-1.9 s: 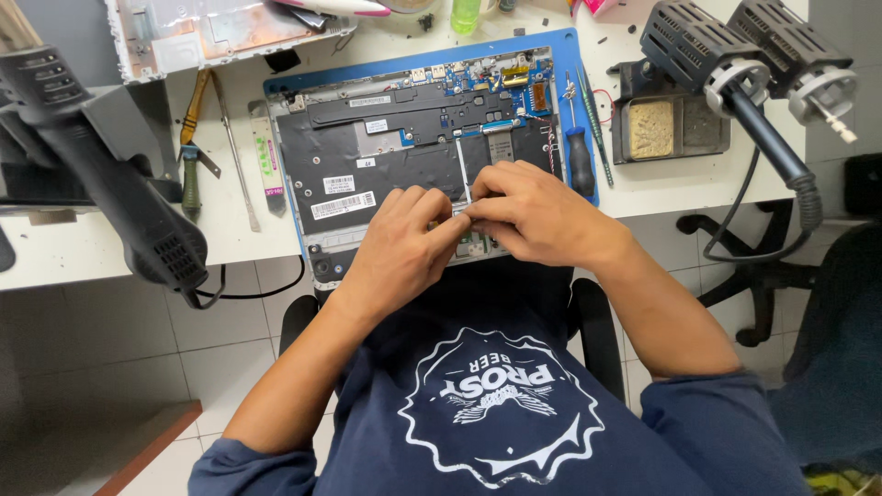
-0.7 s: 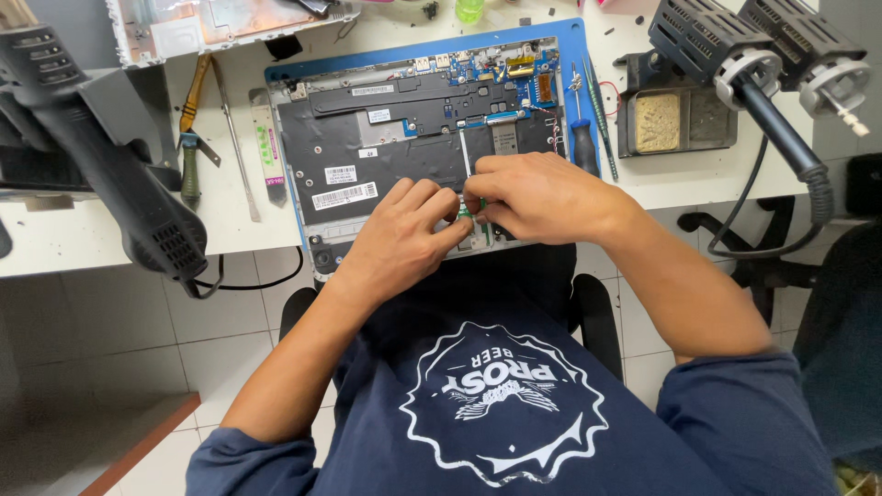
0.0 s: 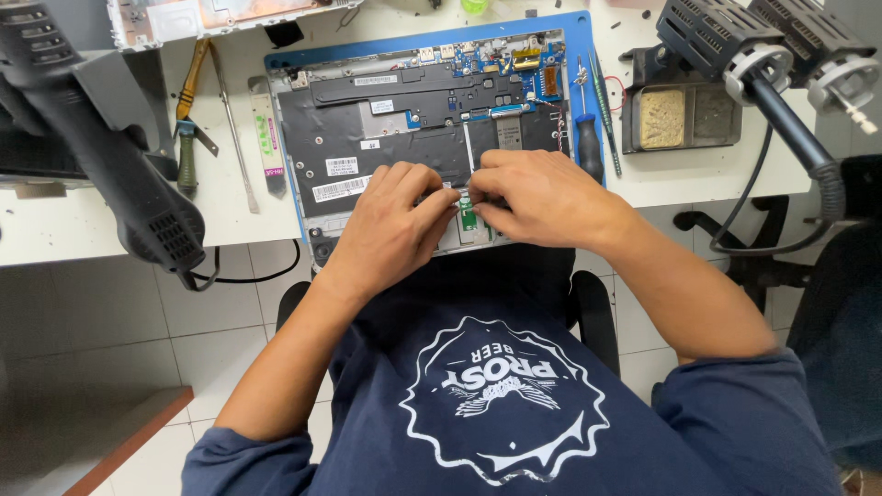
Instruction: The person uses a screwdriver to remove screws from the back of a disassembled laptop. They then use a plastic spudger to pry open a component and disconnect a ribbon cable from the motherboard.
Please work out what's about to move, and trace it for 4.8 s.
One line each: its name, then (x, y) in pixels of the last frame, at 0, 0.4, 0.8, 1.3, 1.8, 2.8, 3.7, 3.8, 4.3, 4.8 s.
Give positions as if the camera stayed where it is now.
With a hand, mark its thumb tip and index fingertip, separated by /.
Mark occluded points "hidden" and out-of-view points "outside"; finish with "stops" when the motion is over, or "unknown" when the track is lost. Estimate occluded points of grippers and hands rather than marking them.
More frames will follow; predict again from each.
left hand: (447, 201)/(451, 202) (456, 212)/(460, 205) (469, 205)/(462, 208) (468, 202)/(458, 208) (466, 198)/(457, 204) (463, 193)/(453, 201) (462, 194)/(451, 202) (463, 194)/(450, 202) stops
right hand: (481, 208)/(488, 208) (484, 203)/(489, 205) (485, 200)/(491, 205) (484, 201)/(494, 206) (472, 208)/(466, 201) (483, 198)/(482, 209) (491, 203)/(471, 189) (493, 208)/(469, 178) (488, 200)/(479, 188) (495, 206)/(495, 200)

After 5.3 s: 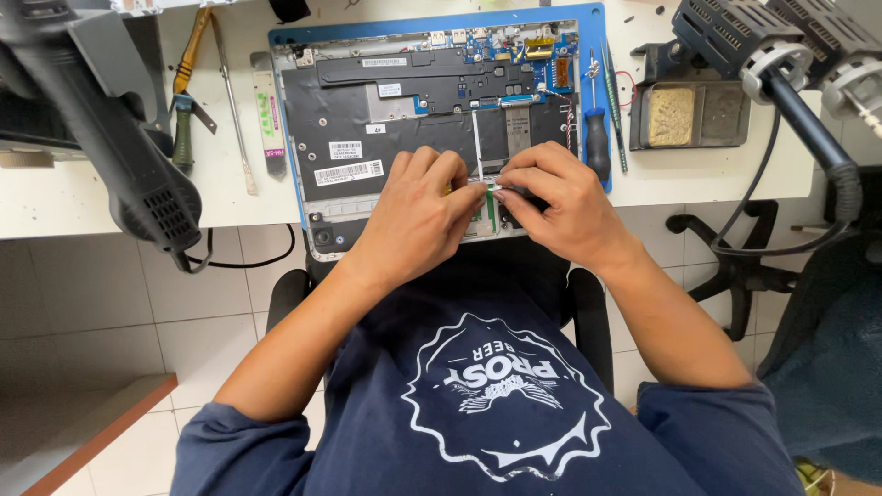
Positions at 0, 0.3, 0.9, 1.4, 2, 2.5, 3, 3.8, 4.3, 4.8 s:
left hand: (474, 198)/(476, 196) (471, 202)/(477, 200) (452, 212)/(471, 203) (464, 204)/(465, 195) (459, 198)/(462, 194) (462, 207)/(458, 211) (468, 215)/(455, 213) (460, 208)/(456, 209) (473, 196)/(465, 203) (478, 190)/(465, 201)
right hand: (502, 185)/(499, 185) (494, 188)/(493, 192) (485, 190)/(485, 194) (484, 192)/(485, 199) (490, 191)/(488, 206) (491, 194)/(493, 208) stops

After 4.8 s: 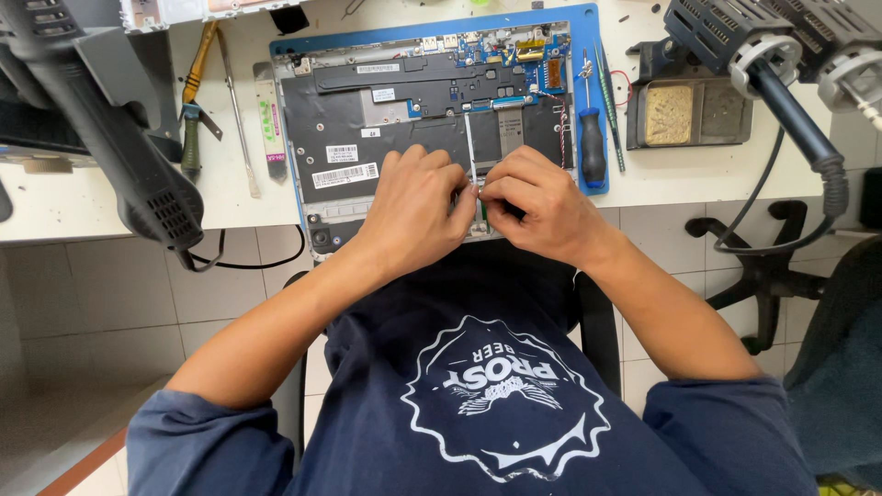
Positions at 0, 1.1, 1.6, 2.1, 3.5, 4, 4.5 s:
left hand: (471, 190)/(460, 201) (455, 177)/(446, 187) (455, 178)/(445, 188) (456, 180)/(446, 189) (457, 187)/(446, 191) stops
right hand: (486, 188)/(488, 201) (485, 193)/(482, 208) (483, 206)/(480, 211) (468, 217)/(478, 208) (466, 225)/(472, 205) stops

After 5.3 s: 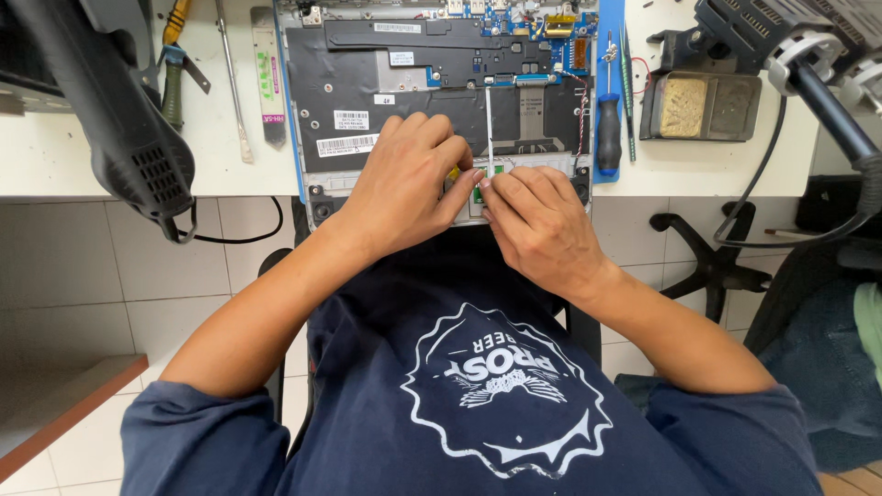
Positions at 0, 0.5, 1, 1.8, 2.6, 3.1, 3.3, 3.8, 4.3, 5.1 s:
left hand: (474, 176)/(462, 175) (471, 176)/(462, 174) (473, 178)/(462, 174) (472, 176)/(463, 172) (479, 173)/(467, 167) (528, 139)/(516, 135) (565, 103)/(560, 96) (583, 68)/(578, 64) (579, 69)/(578, 68) (558, 111)/(561, 128)
right hand: (485, 206)/(484, 187) (491, 205)/(486, 189) (486, 204)/(483, 192) (493, 205)/(489, 187) (499, 203)/(492, 187) (590, 126)/(591, 110) (592, 115)/(617, 90) (602, 114)/(628, 87) (604, 115)/(640, 83) (594, 117)/(587, 111)

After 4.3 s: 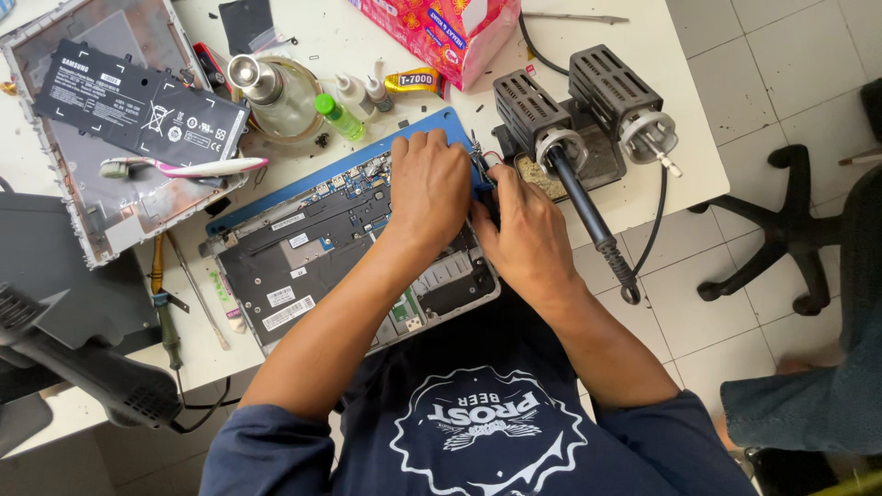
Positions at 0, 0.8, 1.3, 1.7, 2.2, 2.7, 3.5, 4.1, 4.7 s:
tiny blue plastic tab: hidden (420, 237) (391, 276) (382, 296) (394, 297) (398, 295) hidden hidden hidden
left hand: (453, 170)/(449, 172) (411, 240)/(426, 246) (380, 273)/(389, 288) (347, 295)/(358, 282) (351, 314)/(351, 318) (360, 313)/(356, 316) (365, 316)/(357, 316) stops
right hand: (477, 207)/(488, 176) (429, 243)/(420, 242) (395, 273)/(395, 277) (389, 291)/(390, 294) (397, 297)/(398, 296) (400, 298)/(406, 297) stops

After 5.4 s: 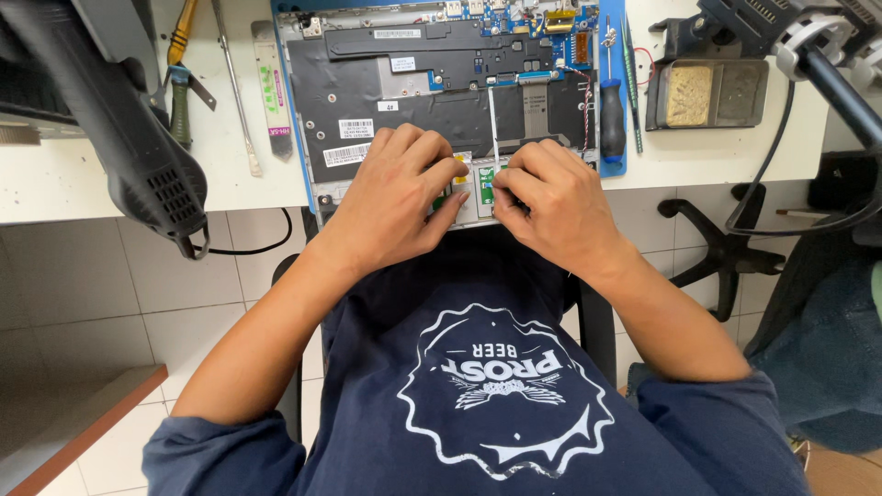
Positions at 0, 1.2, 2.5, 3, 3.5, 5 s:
left hand: (463, 193)/(458, 179) (464, 192)/(457, 178) (489, 180)/(490, 176) (500, 160)/(507, 175) (503, 158)/(509, 170) (491, 156)/(498, 181)
right hand: (500, 178)/(503, 187) (497, 180)/(500, 185) (512, 168)/(509, 170) (510, 165)/(513, 158) stops

